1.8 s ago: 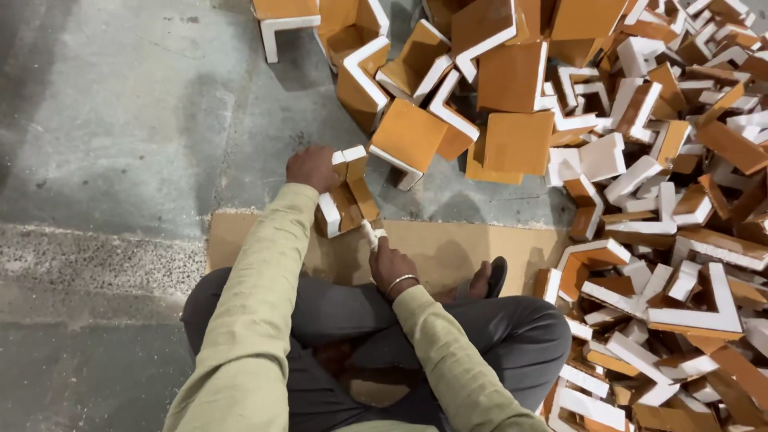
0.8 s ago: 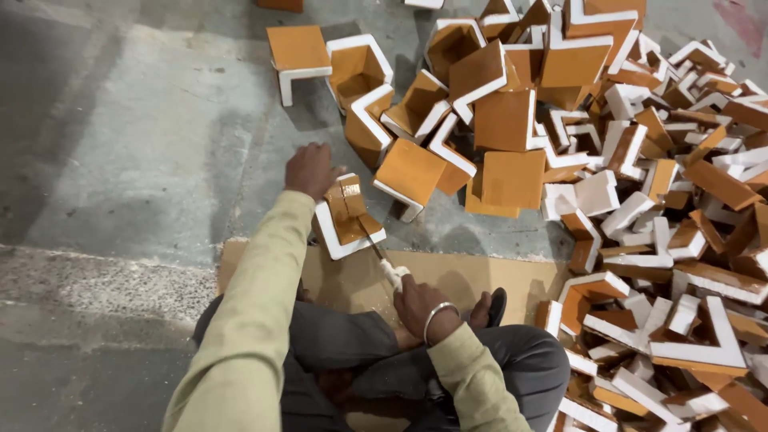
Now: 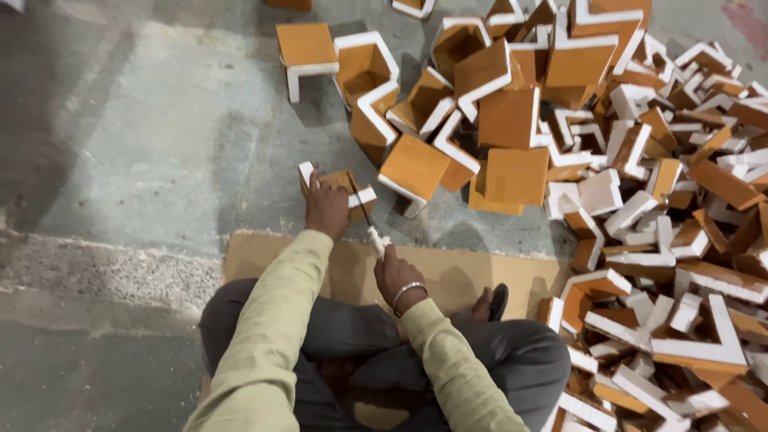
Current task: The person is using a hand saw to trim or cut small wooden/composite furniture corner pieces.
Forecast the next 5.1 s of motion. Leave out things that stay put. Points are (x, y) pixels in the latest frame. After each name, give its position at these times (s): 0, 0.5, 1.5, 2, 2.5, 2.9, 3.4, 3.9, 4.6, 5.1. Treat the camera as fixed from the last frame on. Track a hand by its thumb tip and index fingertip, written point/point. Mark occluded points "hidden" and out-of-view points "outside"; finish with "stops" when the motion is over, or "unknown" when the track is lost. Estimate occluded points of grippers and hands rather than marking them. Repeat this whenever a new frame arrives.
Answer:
hand saw with white handle: (371, 228) (361, 212) (356, 221) (357, 227) (395, 265) (368, 233) (365, 236) (421, 279) (490, 279) (684, 300)
orange and white corner piece: (336, 192) (334, 188) (334, 189) (334, 190) (357, 223) (347, 207) (344, 204) (347, 204) (314, 247) (270, 245)
left hand: (343, 209)/(341, 200) (348, 208)/(341, 203) (348, 210)/(343, 203) (343, 211)/(342, 204) (376, 219)/(353, 190) (386, 192)/(357, 183) (375, 176)/(345, 172) (372, 176)/(345, 175) (314, 229)/(321, 219) (277, 224)/(248, 207)
right hand: (379, 263)/(390, 255) (368, 239)/(378, 234) (365, 244)/(374, 240) (369, 254)/(373, 244) (409, 292)/(419, 291) (381, 254)/(386, 252) (377, 265)/(385, 258) (430, 322)/(436, 311) (476, 305)/(501, 280) (638, 305)/(663, 305)

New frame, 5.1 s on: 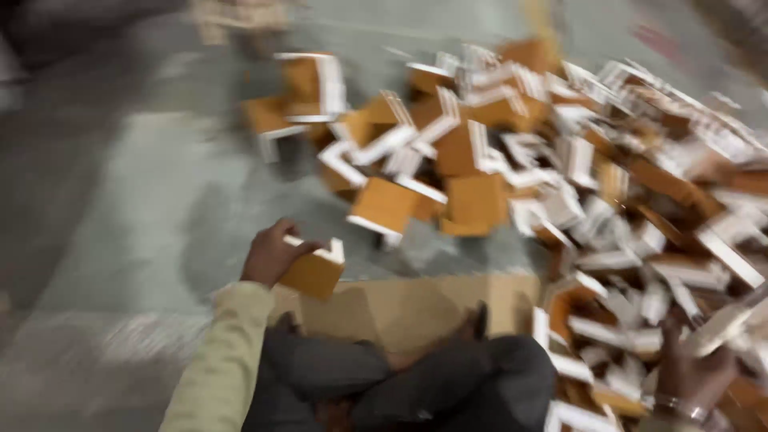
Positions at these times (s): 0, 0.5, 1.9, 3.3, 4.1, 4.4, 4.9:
hand saw with white handle: (720, 326) (609, 307) (543, 345) (547, 315) (546, 315) (550, 320) (550, 322)
orange and white corner piece: (312, 266) (139, 327) hidden hidden hidden hidden hidden
orange and white corner piece: (312, 86) (312, 86) (444, 29) (351, 232) (340, 268) (348, 263) (357, 249)
left hand: (319, 248)/(294, 234) (141, 327)/(126, 345) (405, 117)/(401, 97) (326, 239)/(305, 229) (328, 236)/(326, 224) (339, 224)/(333, 215) (349, 230)/(323, 205)
right hand: (671, 332)/(699, 333) (586, 329)/(601, 331) (541, 358)/(558, 343) (544, 334)/(562, 319) (547, 339)/(564, 324) stops

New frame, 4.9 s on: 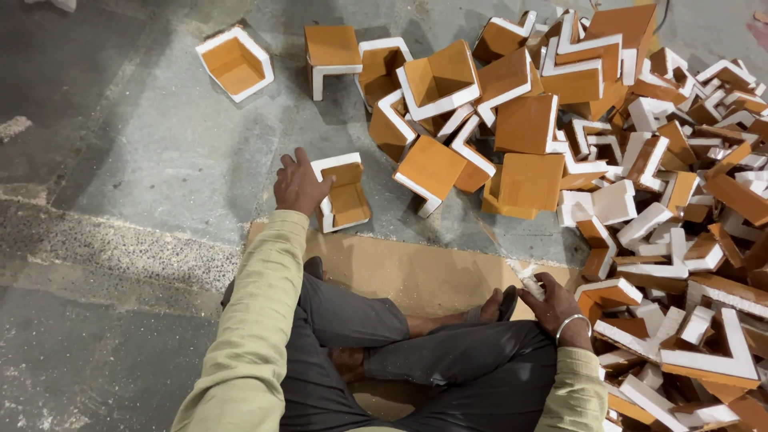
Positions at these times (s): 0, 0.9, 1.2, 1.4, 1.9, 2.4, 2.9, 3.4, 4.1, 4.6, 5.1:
hand saw with white handle: (523, 276) (497, 273) (405, 234) (387, 229) (379, 226) (378, 228) (388, 234) (369, 213) (365, 207) (369, 215) (367, 217)
orange and white corner piece: (340, 192) (337, 197) (361, 212) (358, 211) (356, 211) (358, 214) (370, 214) (357, 216) stops
left hand: (330, 182)/(303, 155) (327, 188)/(295, 154) (350, 212)/(321, 170) (349, 214)/(322, 177) (351, 215)/(324, 179) (355, 202)/(340, 177) (356, 188)/(352, 187) (349, 194)/(347, 188) (345, 197)/(348, 187) stops
right hand: (519, 291)/(536, 280) (497, 290)/(507, 277) (409, 265)/(421, 256) (389, 258)/(401, 254) (381, 254)/(393, 250) (381, 257)/(392, 253) (383, 261)/(393, 258) (373, 240)/(384, 235) (370, 236)/(380, 232) (374, 240)/(383, 238) (374, 242)/(381, 238)

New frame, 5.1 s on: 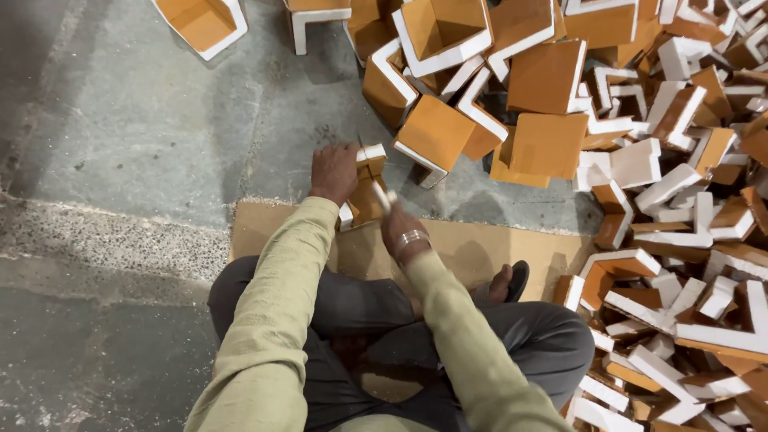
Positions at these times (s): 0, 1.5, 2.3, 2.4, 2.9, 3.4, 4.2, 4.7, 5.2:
hand saw with white handle: (377, 188) (404, 191) (384, 189) (382, 190) (376, 190) (374, 197) (383, 221) (394, 244) (410, 246)
orange and white corner piece: (362, 185) (392, 189) (376, 189) (375, 195) (373, 196) (371, 198) (368, 189) (366, 180) (361, 198)
left hand: (349, 166)/(352, 154) (393, 179)/(386, 162) (370, 171)/(368, 162) (366, 173)/(364, 161) (362, 178)/(364, 161) (359, 174)/(363, 164) (358, 171)/(353, 147) (354, 166)/(347, 142) (351, 151)/(343, 137)
right hand: (385, 215)/(392, 211) (404, 220)/(416, 215) (387, 213)/(395, 209) (389, 212)/(397, 209) (386, 221)/(390, 213) (383, 222)/(389, 215) (391, 245)/(399, 242) (403, 266)/(413, 257) (425, 281)/(436, 278)

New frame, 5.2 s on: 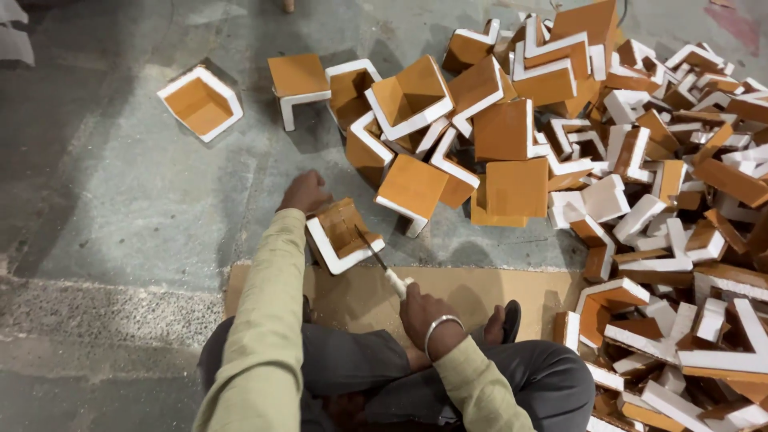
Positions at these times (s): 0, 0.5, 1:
hand saw with white handle: (388, 271) (373, 252) (356, 220)
orange and white corner piece: (343, 235) (332, 220) (333, 216)
left hand: (330, 195)/(322, 183) (343, 229)/(343, 229) (346, 224)/(344, 226)
right hand: (405, 302)/(414, 299) (383, 285)/(394, 273) (366, 247)/(375, 244)

